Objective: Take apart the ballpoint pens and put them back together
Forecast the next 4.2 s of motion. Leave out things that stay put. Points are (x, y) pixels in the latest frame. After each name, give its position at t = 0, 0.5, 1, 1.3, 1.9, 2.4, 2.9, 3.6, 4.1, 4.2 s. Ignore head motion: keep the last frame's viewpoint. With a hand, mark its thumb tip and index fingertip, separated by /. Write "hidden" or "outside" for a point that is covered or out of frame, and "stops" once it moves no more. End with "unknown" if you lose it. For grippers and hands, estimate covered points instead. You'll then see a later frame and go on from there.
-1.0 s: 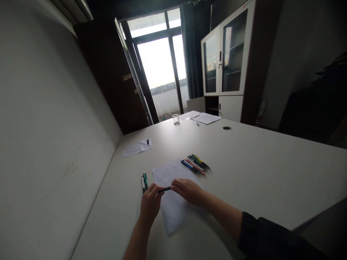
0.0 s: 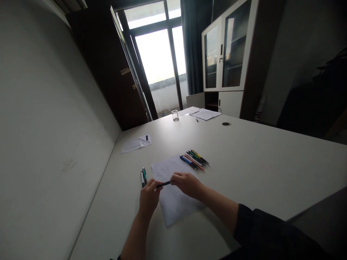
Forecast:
black ballpoint pen: (166, 183) (168, 185) (167, 185) (167, 180) (175, 171) (184, 165) (185, 167) (186, 165) stops
left hand: (161, 187)/(163, 185) (162, 188)/(164, 186) (163, 188)/(166, 186) (161, 185)/(162, 181) (156, 180)/(150, 171) (154, 179)/(150, 173) (154, 179)/(152, 173) (155, 180)/(153, 173) (157, 181)/(156, 176) (157, 182)/(157, 177)
right hand: (173, 183)/(172, 184) (173, 185)/(175, 188) (172, 186)/(171, 186) (174, 180)/(172, 180) (176, 178)/(174, 160) (182, 168)/(187, 150) (183, 166)/(187, 151) (184, 164)/(189, 150) (182, 165)/(186, 154) (181, 166)/(184, 157)

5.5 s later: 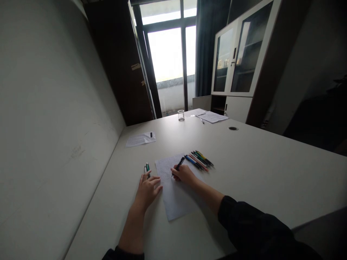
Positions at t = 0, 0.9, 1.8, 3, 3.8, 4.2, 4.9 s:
black ballpoint pen: (178, 166) (179, 167) (179, 166) (180, 165) (200, 155) (214, 151) (216, 151)
right hand: (172, 170)/(174, 175) (172, 170)/(174, 175) (172, 170)/(174, 175) (173, 168)/(175, 173) (194, 158)/(203, 145) (206, 153)/(218, 141) (210, 151)/(220, 141)

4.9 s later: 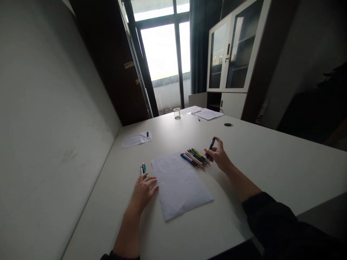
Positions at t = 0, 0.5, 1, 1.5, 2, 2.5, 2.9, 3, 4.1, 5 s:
black ballpoint pen: (210, 149) (202, 150) (200, 153) (203, 155) stops
white pen with black grip: (142, 170) (142, 170) (142, 170) (142, 170) (143, 177) (162, 172) (172, 173) (173, 172) (183, 164) (170, 180)
left hand: (157, 186)/(158, 180) (157, 186)/(158, 180) (156, 184)/(158, 179) (143, 179)/(142, 183) (145, 182)/(142, 186) (161, 179)/(161, 182) (167, 181)/(169, 185) (165, 179)/(167, 183) (155, 175)/(159, 179) (170, 184)/(171, 186)
right hand: (205, 149)/(215, 138) (200, 153)/(200, 147) (198, 156)/(198, 153) (200, 153)/(198, 152) (201, 153)/(197, 152) (178, 165)/(175, 158) (170, 172)/(172, 155) (172, 170)/(174, 154) (183, 158)/(183, 148) (170, 177)/(167, 162)

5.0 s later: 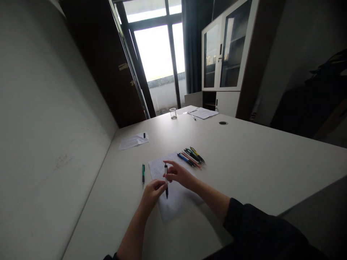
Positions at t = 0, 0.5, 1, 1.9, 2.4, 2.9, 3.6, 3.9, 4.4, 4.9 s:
white pen with black grip: (166, 181) (151, 179) (152, 180) (151, 178) (151, 178) (151, 178) (151, 178) (151, 178) (151, 179) (148, 177)
left hand: (167, 185)/(168, 186) (159, 179)/(158, 179) (158, 179)/(158, 180) (157, 177)/(157, 179) (157, 177)/(156, 178) (156, 177)/(157, 178) (156, 177)/(156, 178) (155, 177)/(155, 178) (155, 176)/(155, 177) (153, 175)/(153, 173)
right hand: (167, 177)/(164, 163) (166, 175)/(168, 183) (166, 174)/(169, 182) (166, 177)/(166, 179) (166, 177)/(167, 177) (166, 178)/(166, 174) (166, 175)/(167, 177) (166, 177)/(166, 176) (166, 178)/(168, 176) (166, 176)/(165, 175)

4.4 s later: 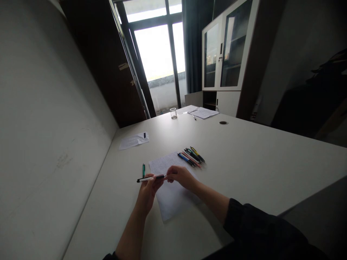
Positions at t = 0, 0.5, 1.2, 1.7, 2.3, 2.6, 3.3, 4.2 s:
white pen with black grip: (151, 178) (148, 177) (144, 177) (139, 178) (138, 179) (138, 179) (140, 178) (147, 177)
pen tip cone: hidden (167, 174) (169, 178) (169, 177) hidden hidden hidden (167, 186)
left hand: (155, 176)/(155, 176) (153, 175)/(154, 173) (149, 174)/(149, 173) (144, 174)/(144, 174) (143, 174)/(144, 174) (143, 174)/(143, 174) (145, 174)/(145, 174) (151, 175)/(152, 174)
right hand: (166, 177)/(168, 176) (167, 176)/(165, 175) (169, 180)/(169, 180) (171, 180)/(168, 179) (172, 179)/(168, 177) (170, 180)/(167, 178) (167, 185)/(160, 181) (166, 177)/(166, 177)

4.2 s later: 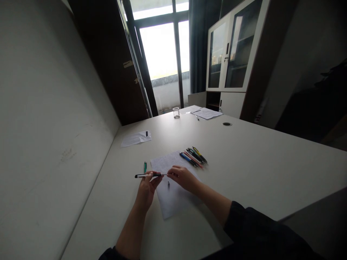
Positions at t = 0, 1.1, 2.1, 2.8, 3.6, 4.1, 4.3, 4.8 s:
white pen with black grip: (149, 175) (145, 175) (148, 175) (144, 175) (146, 175) (153, 176) (155, 176) (166, 172)
small pen spring: (165, 175) (171, 175) (171, 184) (171, 184) (171, 184) (171, 184) (171, 184) hidden
thin ink refill: hidden (161, 172) (166, 175) (173, 166) (174, 182) (175, 186) stops
left hand: (153, 173)/(154, 172) (149, 172)/(149, 170) (153, 173)/(154, 171) (148, 172)/(149, 170) (150, 172)/(151, 171) (158, 174)/(159, 174) (161, 175)/(163, 175) (174, 175)/(172, 174)
right hand: (168, 175)/(168, 176) (174, 175)/(172, 175) (169, 178)/(169, 177) (180, 165)/(180, 165) (181, 191)/(179, 194) (178, 180)/(177, 181) stops

